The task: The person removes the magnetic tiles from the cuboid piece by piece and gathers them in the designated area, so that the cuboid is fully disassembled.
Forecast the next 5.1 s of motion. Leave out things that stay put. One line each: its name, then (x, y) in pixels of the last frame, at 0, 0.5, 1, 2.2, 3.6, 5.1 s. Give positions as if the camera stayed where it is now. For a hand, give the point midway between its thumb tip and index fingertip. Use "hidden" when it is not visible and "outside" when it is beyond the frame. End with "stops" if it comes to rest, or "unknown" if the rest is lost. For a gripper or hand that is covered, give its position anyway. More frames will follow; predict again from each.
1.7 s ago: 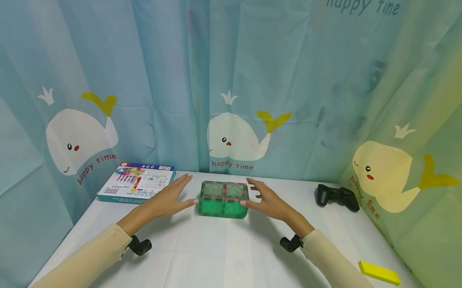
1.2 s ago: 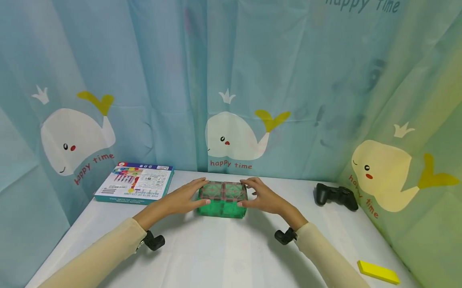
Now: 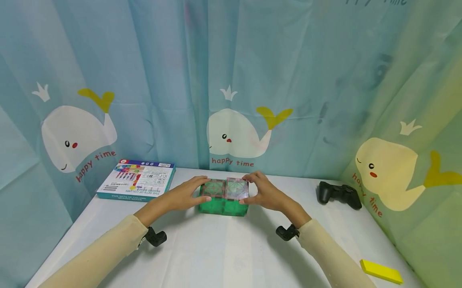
pink square magnetic tile: (238, 189) (258, 182) (294, 192) (302, 196) stops
green square magnetic tile: (248, 198) (248, 198) (248, 198) (248, 198) (250, 199) (281, 194)
right hand: (249, 190) (271, 184) (307, 193) (308, 196) (260, 191) (296, 190)

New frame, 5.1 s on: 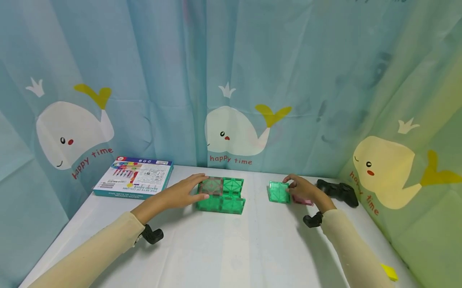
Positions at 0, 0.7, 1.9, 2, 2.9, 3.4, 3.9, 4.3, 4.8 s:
green square magnetic tile: (232, 206) (232, 206) (232, 206) (232, 207) (264, 181) (257, 191) stops
right hand: (294, 188) (288, 185) (246, 204) (246, 205) (278, 176) (269, 183) (264, 185) (260, 179) (241, 183)

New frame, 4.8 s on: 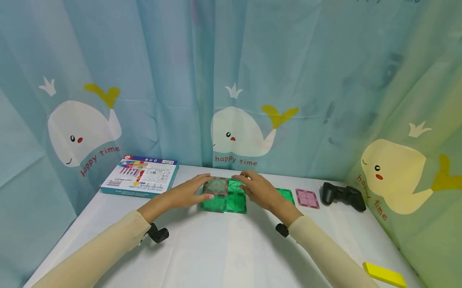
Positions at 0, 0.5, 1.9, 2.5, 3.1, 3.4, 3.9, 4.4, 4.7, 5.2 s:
green square magnetic tile: (236, 186) (237, 186) (256, 175) (267, 215) (261, 217) stops
green square magnetic tile: (236, 204) (236, 204) (236, 204) (236, 204) (236, 204) (236, 204) (235, 202) (236, 201) (238, 200) (243, 193)
right hand: (246, 184) (247, 184) (268, 171) (277, 205) (271, 209) (269, 208) (247, 201) (244, 202) (247, 196) (254, 189)

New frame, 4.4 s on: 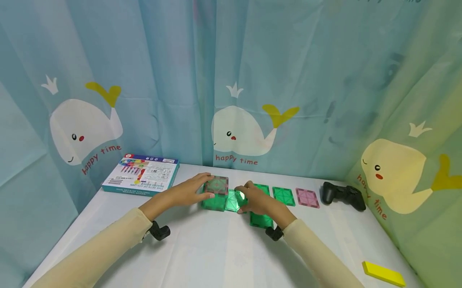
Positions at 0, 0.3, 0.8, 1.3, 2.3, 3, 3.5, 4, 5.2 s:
pink square magnetic tile: (217, 185) (217, 185) (217, 185) (217, 185) (217, 185) (217, 185) (217, 185) (217, 184) (298, 198)
green square magnetic tile: (236, 200) (238, 199) (243, 192) (275, 193) (290, 225) stops
right hand: (245, 201) (247, 195) (254, 188) (286, 187) (299, 218) (274, 199) (236, 177) (231, 176) (313, 193)

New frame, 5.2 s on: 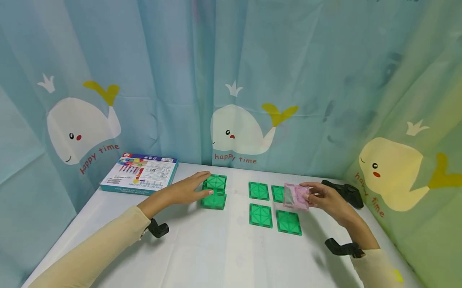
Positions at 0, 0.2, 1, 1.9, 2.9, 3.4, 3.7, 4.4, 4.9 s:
pink square magnetic tile: (297, 197) (316, 211) (317, 225) stops
green square magnetic tile: (213, 202) (213, 202) (213, 202) (213, 202) (219, 203) (253, 214) (265, 240) (261, 245) (261, 245)
right hand: (312, 192) (328, 206) (328, 219) (233, 199) (231, 201) (266, 209) (276, 226) (268, 232) (240, 189)

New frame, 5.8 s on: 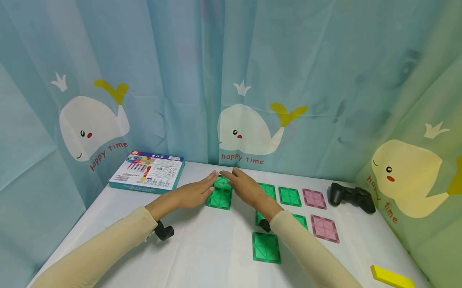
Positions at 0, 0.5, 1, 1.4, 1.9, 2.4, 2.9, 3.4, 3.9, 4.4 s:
green square magnetic tile: (222, 183) (225, 184) (225, 184) (228, 180) (243, 177) (280, 194) (302, 250) (303, 256) stops
right hand: (233, 180) (236, 179) (237, 178) (238, 178) (255, 172) (293, 189) (315, 237) (312, 246) (301, 235) (256, 205)

